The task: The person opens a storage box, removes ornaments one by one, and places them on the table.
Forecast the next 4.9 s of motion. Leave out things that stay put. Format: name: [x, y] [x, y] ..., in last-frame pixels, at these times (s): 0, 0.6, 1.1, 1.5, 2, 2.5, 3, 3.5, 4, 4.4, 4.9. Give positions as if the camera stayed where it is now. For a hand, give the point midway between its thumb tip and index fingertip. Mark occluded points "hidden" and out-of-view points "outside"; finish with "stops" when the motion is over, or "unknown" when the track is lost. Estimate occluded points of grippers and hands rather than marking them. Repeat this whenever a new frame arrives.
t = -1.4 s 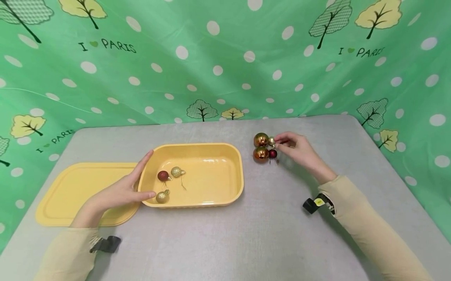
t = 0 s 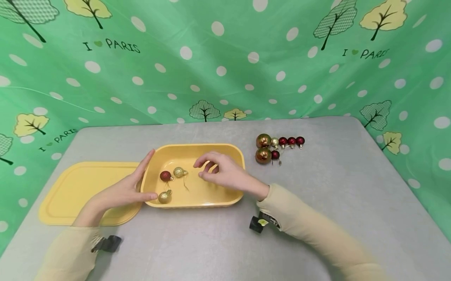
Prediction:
small gold glitter ornament: [164, 197] [164, 197] [164, 197] [163, 197] [163, 196] [167, 186] [191, 176] [213, 168] [237, 160] [258, 155] [279, 148]
right hand: [195, 172] [171, 187] [165, 197] [160, 200] [159, 199] [162, 189] [185, 179] [209, 169] [232, 161] [255, 156] [277, 148]

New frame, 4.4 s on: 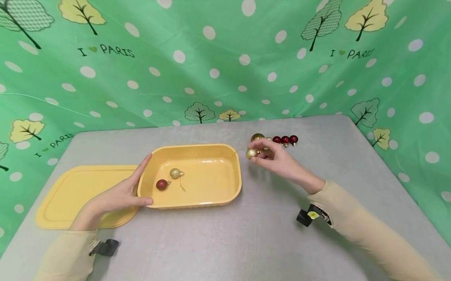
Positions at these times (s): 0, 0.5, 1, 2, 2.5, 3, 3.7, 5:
small gold glitter ornament: [251, 154] [272, 147] [280, 137] [278, 154] stops
right hand: [248, 154] [270, 147] [279, 137] [276, 154] [279, 151] [270, 146] [231, 151] [174, 155]

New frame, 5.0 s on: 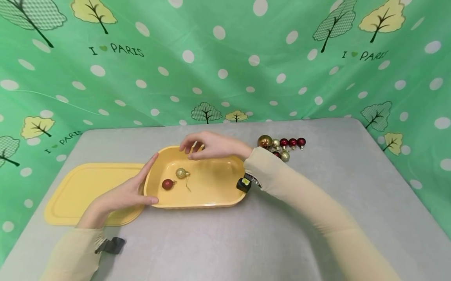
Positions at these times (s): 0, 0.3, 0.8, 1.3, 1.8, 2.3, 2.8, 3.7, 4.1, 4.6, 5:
small gold glitter ornament: [181, 173] [181, 173] [181, 173] [181, 177] [180, 177] [182, 181] [181, 179] [179, 167] [185, 160] [208, 157] [225, 150]
right hand: [181, 155] [176, 161] [178, 171] [175, 180] [178, 176] [176, 183] [175, 182] [173, 170] [180, 162] [203, 159] [220, 152]

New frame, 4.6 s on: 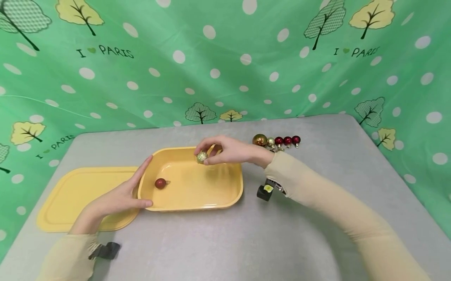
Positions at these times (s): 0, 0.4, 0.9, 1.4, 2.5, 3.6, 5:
small gold glitter ornament: [202, 158] [218, 151] [246, 138] [270, 138] [291, 151] [289, 155] [289, 155]
right hand: [196, 160] [214, 153] [243, 140] [267, 137] [288, 151] [291, 151] [251, 146]

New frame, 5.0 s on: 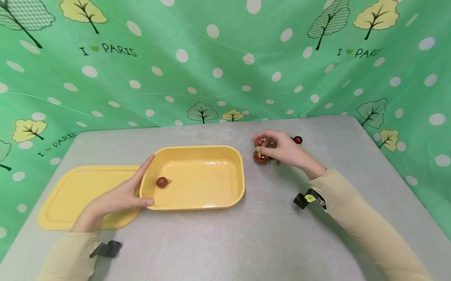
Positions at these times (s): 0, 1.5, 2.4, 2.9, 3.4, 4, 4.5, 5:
small red glitter ornament: [162, 182] [162, 182] [162, 182] [160, 185] [162, 189] [163, 188] [159, 175] [165, 165]
right hand: [253, 146] [181, 159] [164, 172] [161, 184] [160, 190] [159, 188] [155, 175] [161, 166]

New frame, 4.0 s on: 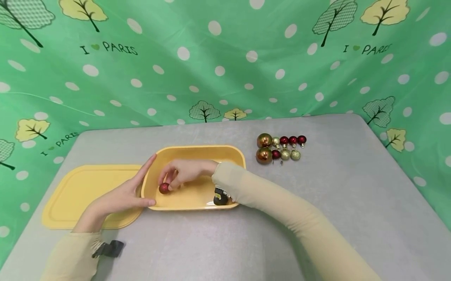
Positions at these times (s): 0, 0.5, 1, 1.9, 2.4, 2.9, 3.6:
small red glitter ornament: [164, 188] [160, 175] [167, 165] [208, 156] [231, 150] [254, 146] [290, 141]
right hand: [160, 188] [157, 175] [162, 166] [203, 155] [228, 150] [252, 145] [287, 140]

